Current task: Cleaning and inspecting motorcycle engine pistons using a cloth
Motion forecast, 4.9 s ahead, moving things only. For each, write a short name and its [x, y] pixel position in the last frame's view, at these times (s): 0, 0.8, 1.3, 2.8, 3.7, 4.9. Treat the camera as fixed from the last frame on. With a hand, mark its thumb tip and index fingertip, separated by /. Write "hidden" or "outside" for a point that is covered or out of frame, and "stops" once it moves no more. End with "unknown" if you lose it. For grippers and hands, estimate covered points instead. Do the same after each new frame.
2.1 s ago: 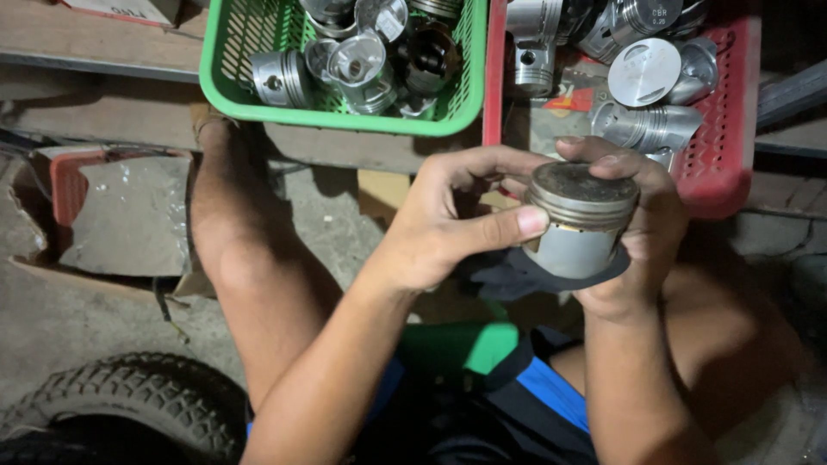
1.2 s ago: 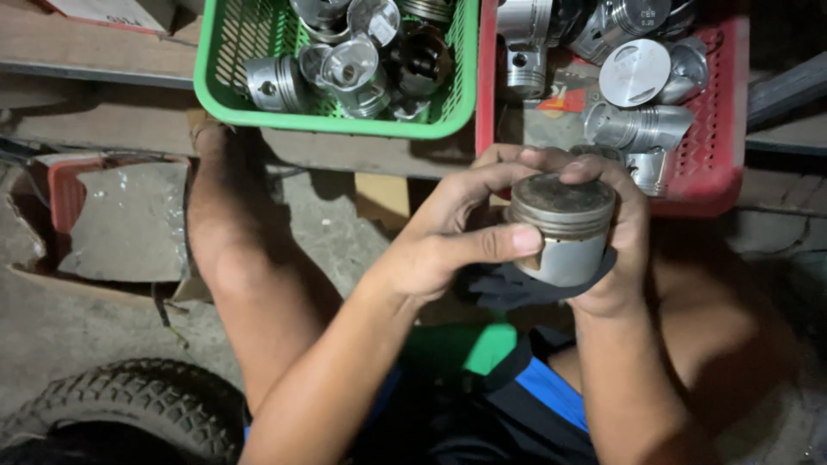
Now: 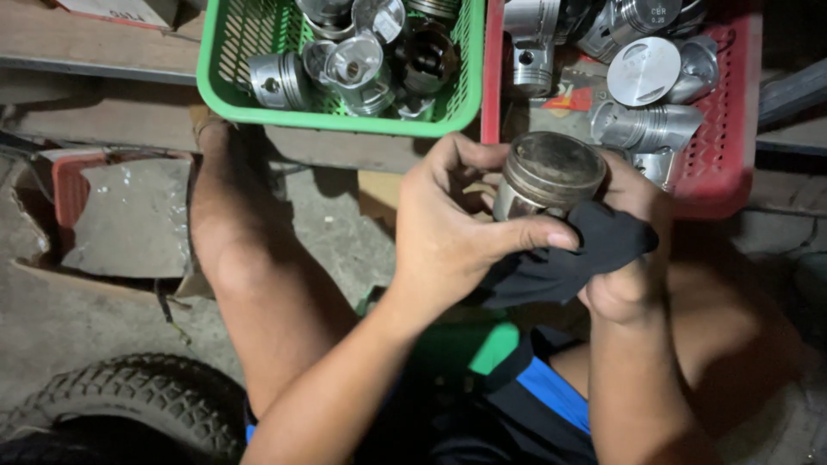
piston with dark stained crown: [548, 182] [559, 175] [549, 181] [532, 192] [541, 191] [531, 181]
black cloth: [569, 256] [587, 246] [582, 250] [570, 265] [572, 266] [565, 260]
left hand: [564, 243]/[504, 175] [579, 229]/[505, 187] [571, 217]/[497, 194] [543, 227]/[535, 148] [557, 235]/[542, 155] [551, 227]/[520, 164]
right hand: [587, 227]/[545, 162] [572, 225]/[550, 146] [559, 209]/[536, 144] [541, 227]/[576, 207] [580, 283]/[582, 213] [564, 211]/[594, 156]

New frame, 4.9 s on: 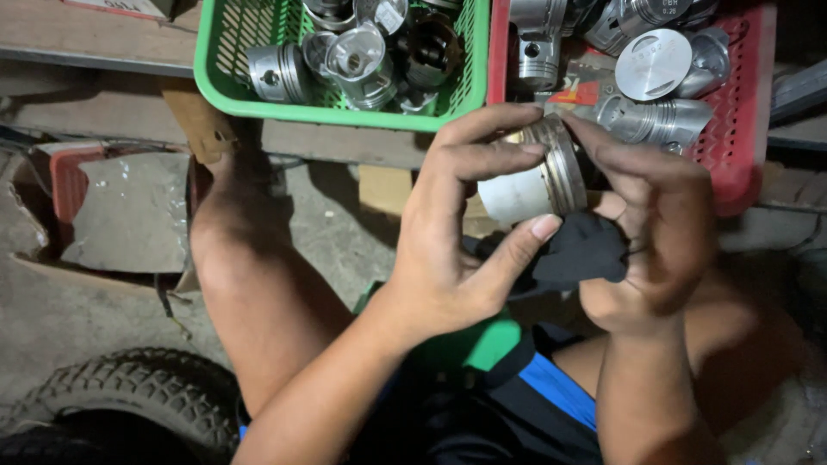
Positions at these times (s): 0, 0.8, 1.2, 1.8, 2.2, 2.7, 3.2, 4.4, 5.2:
piston with dark stained crown: [534, 173] [545, 174] [537, 172] [539, 163] [545, 174] [518, 183] [527, 198] [521, 188] [545, 187]
black cloth: [569, 254] [579, 245] [579, 246] [569, 225] [555, 233] [552, 237] [593, 215] [553, 191] [608, 177]
left hand: [555, 221]/[523, 155] [551, 217]/[518, 187] [540, 208]/[515, 111] [537, 193]/[514, 105] [518, 179]/[516, 110] [488, 165]/[494, 139] [544, 209]/[521, 153] [523, 213]/[506, 167] [569, 251]/[486, 109]
right hand: [567, 204]/[599, 147] [579, 219]/[594, 139] [593, 228]/[580, 153] [559, 198]/[561, 153] [537, 211]/[556, 126] [546, 219]/[553, 147] [567, 183]/[583, 148] [554, 204]/[544, 138] [608, 210]/[610, 137]

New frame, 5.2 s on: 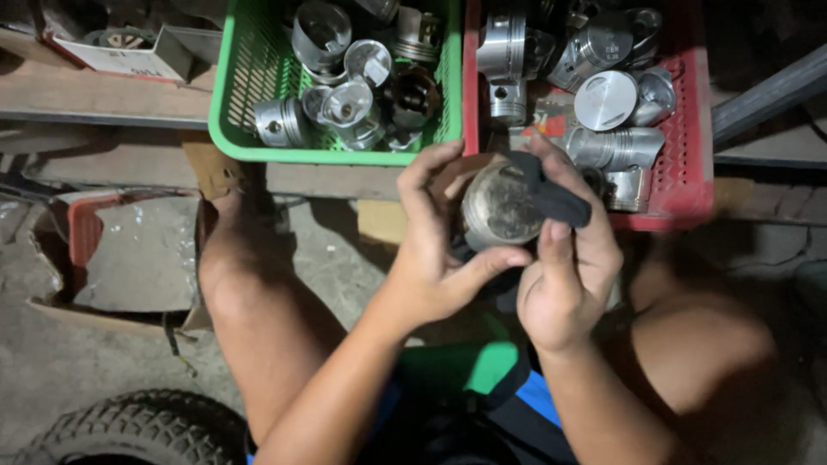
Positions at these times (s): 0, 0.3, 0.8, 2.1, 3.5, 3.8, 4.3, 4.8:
piston with dark stained crown: [500, 207] [499, 223] [489, 221] [492, 240] hidden hidden hidden [426, 190]
black cloth: [549, 196] [541, 212] [526, 260] [524, 224] [478, 226] [450, 232] [467, 239] [481, 217]
left hand: [528, 261]/[448, 146] [534, 277]/[475, 138] [509, 255]/[467, 144] [519, 275]/[489, 164] [468, 240]/[467, 149] [447, 216]/[429, 131] [462, 239]/[444, 157] [423, 188]/[420, 136]
right hand: [550, 223]/[549, 164] [539, 221]/[519, 184] [476, 256]/[515, 173] [502, 218]/[507, 192] [470, 234]/[466, 212] [456, 255]/[448, 195] [467, 251]/[458, 209] [492, 207]/[477, 190]

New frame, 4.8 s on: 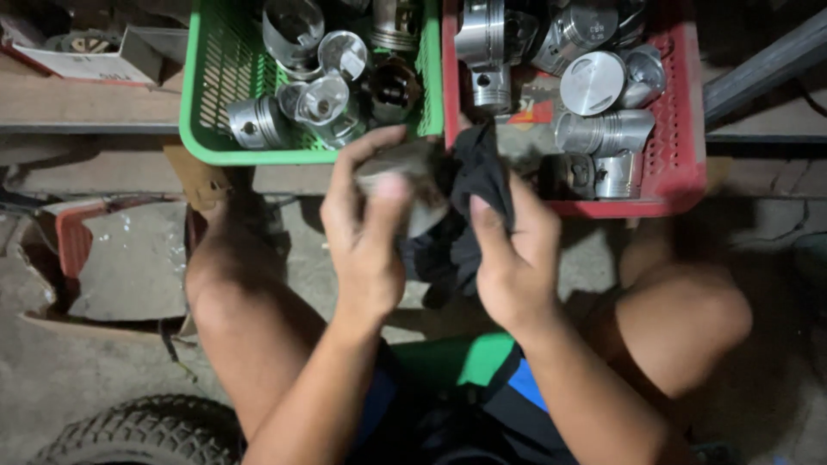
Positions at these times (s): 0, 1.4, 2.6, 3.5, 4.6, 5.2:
piston with dark stained crown: [406, 187] [463, 228] [424, 204] [449, 187] [444, 185] [448, 222]
black cloth: [465, 213] [484, 240] [461, 252] [486, 173] [481, 250] [492, 260]
left hand: [402, 186]/[397, 132] [436, 208]/[477, 197] [473, 228]/[435, 165] [453, 212]/[444, 176] [426, 198]/[440, 133] [488, 257]/[446, 133]
right hand: [476, 202]/[461, 185] [521, 174]/[449, 149] [526, 182]/[463, 132] [494, 176]/[479, 139] [467, 192]/[451, 154] [464, 220]/[445, 193]

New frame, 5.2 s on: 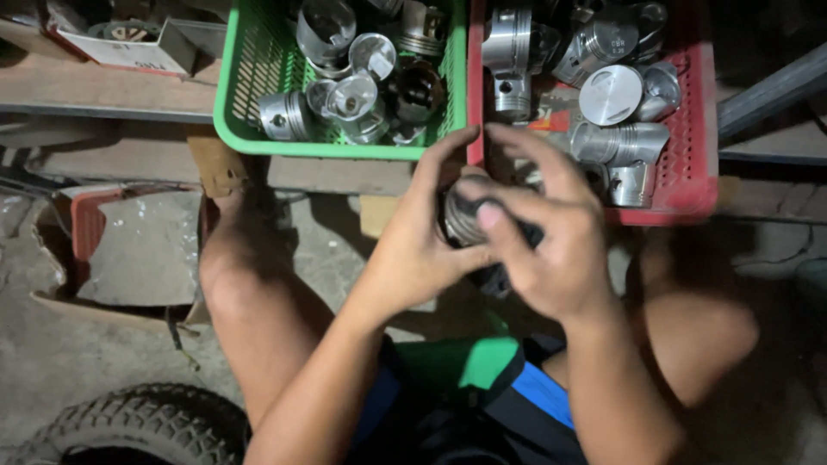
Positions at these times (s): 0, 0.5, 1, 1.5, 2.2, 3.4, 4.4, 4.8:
piston with dark stained crown: [467, 213] [471, 228] [460, 208] [385, 149] [338, 95] [291, 63] stops
black cloth: [507, 252] [510, 256] [503, 262] [493, 247] [429, 256] [365, 203] [529, 224] [545, 242]
large clean silver piston: [507, 41] [507, 41] [507, 41] [507, 41] [507, 41] [507, 41] [533, 60] [549, 120]
left hand: [501, 251]/[468, 130] [493, 257]/[457, 128] [496, 242]/[463, 142] [396, 145]/[376, 113] [359, 139]/[285, 82] [317, 115]/[299, 56] [545, 89]/[502, 44] [501, 103]/[523, 89]
right hand: [481, 213]/[464, 187] [477, 238]/[458, 217] [498, 214]/[482, 192] [497, 198]/[483, 187] [415, 208]/[416, 143] [340, 133]/[311, 61] [545, 145]/[557, 70] [592, 150]/[587, 102]

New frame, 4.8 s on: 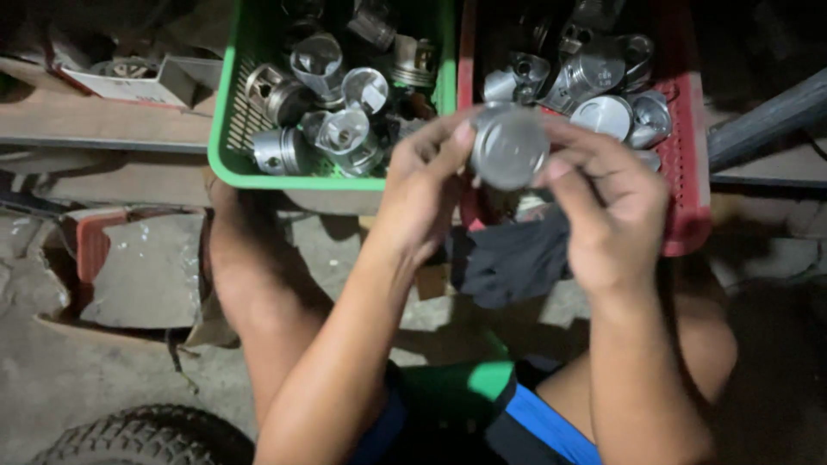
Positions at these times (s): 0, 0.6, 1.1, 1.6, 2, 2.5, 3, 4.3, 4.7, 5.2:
black cloth: [514, 261] [502, 282] [506, 285] [533, 227] [501, 210] [477, 254] [497, 256] [495, 225] [564, 228] [560, 219]
large clean silver piston: [509, 146] [476, 188] [463, 201] [462, 213] [437, 201] [391, 192] [372, 195] hidden [530, 267] [493, 227]
left hand: [468, 130]/[491, 116] [426, 151]/[489, 128] [400, 160]/[477, 152] [465, 210]/[480, 158] [419, 200]/[439, 156] [353, 201]/[388, 146] [329, 204]/[368, 140] [446, 208]/[477, 196] [498, 219]/[525, 209] [496, 223]/[479, 169]
right hand: [554, 173]/[547, 129] [496, 205]/[479, 198] [489, 207]/[489, 245] [590, 196]/[591, 142] [510, 183]/[557, 118] [498, 238]/[500, 243] [575, 178]/[540, 202] [444, 285]/[477, 200] [549, 213]/[536, 216] [520, 222]/[551, 160]

